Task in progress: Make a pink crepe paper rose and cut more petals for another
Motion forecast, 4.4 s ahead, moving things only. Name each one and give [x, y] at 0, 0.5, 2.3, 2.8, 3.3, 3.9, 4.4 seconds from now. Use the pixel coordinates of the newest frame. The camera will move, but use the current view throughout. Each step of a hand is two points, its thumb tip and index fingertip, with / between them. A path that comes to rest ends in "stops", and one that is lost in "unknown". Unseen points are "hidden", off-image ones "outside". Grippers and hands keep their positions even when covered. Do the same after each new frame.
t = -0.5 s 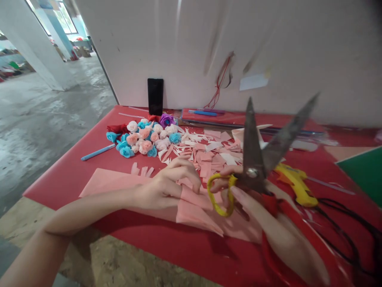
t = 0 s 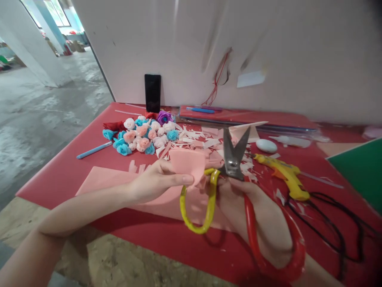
scissors with red and yellow handles: [232, 166] [231, 164] [228, 181] [230, 182] [213, 173] [192, 160] [192, 160]
folded pink crepe paper piece: [188, 166] [184, 177] [179, 182] [181, 183] [169, 153] [187, 174] [205, 223]
left hand: [197, 180]/[189, 187] [194, 193]/[193, 197] [191, 192]/[188, 197] [190, 193]/[189, 198] [181, 163]/[161, 186] [191, 178]/[190, 188] [195, 204]/[207, 207]
right hand: [222, 175]/[209, 173] [218, 173]/[207, 185] [213, 194]/[215, 204] [216, 197]/[214, 197] unknown

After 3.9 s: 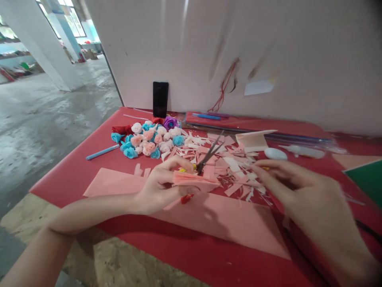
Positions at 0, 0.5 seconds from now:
folded pink crepe paper piece: [194, 181] [211, 231]
left hand: [198, 185]/[196, 194] [201, 211]/[213, 215]
right hand: [250, 170]/[248, 169] [245, 235]/[242, 237]

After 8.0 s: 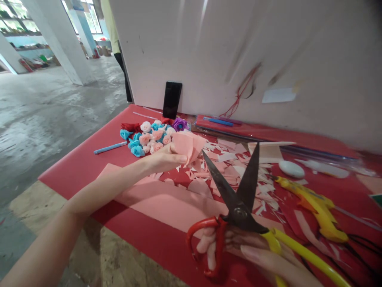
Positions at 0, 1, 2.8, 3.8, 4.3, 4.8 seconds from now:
scissors with red and yellow handles: hidden [235, 211] [253, 191] [279, 200] [294, 206] [316, 215]
folded pink crepe paper piece: hidden [191, 157] [198, 171] [224, 236] [223, 244] [229, 230]

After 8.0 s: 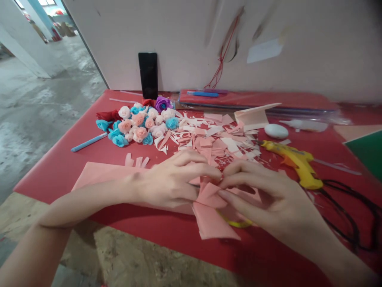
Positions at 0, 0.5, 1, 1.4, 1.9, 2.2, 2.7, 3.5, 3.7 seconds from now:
folded pink crepe paper piece: [210, 210] [209, 223] [210, 214] [209, 206] [210, 205] [209, 205] [211, 203] [209, 198] [209, 198]
left hand: [205, 200]/[186, 199] [202, 205]/[195, 213] [205, 198]/[182, 208] [206, 201]/[184, 206] [198, 185]/[186, 200] [197, 182]/[186, 196] [197, 186]/[186, 196] [195, 178]/[188, 193] [195, 177]/[187, 193]
right hand: [219, 187]/[220, 194] [207, 196]/[206, 198] [227, 221]/[226, 211] [222, 228]/[221, 223] [221, 204]/[224, 216] [218, 206]/[227, 216] [219, 193]/[223, 206] [230, 197]/[227, 195] [234, 196]/[228, 197]

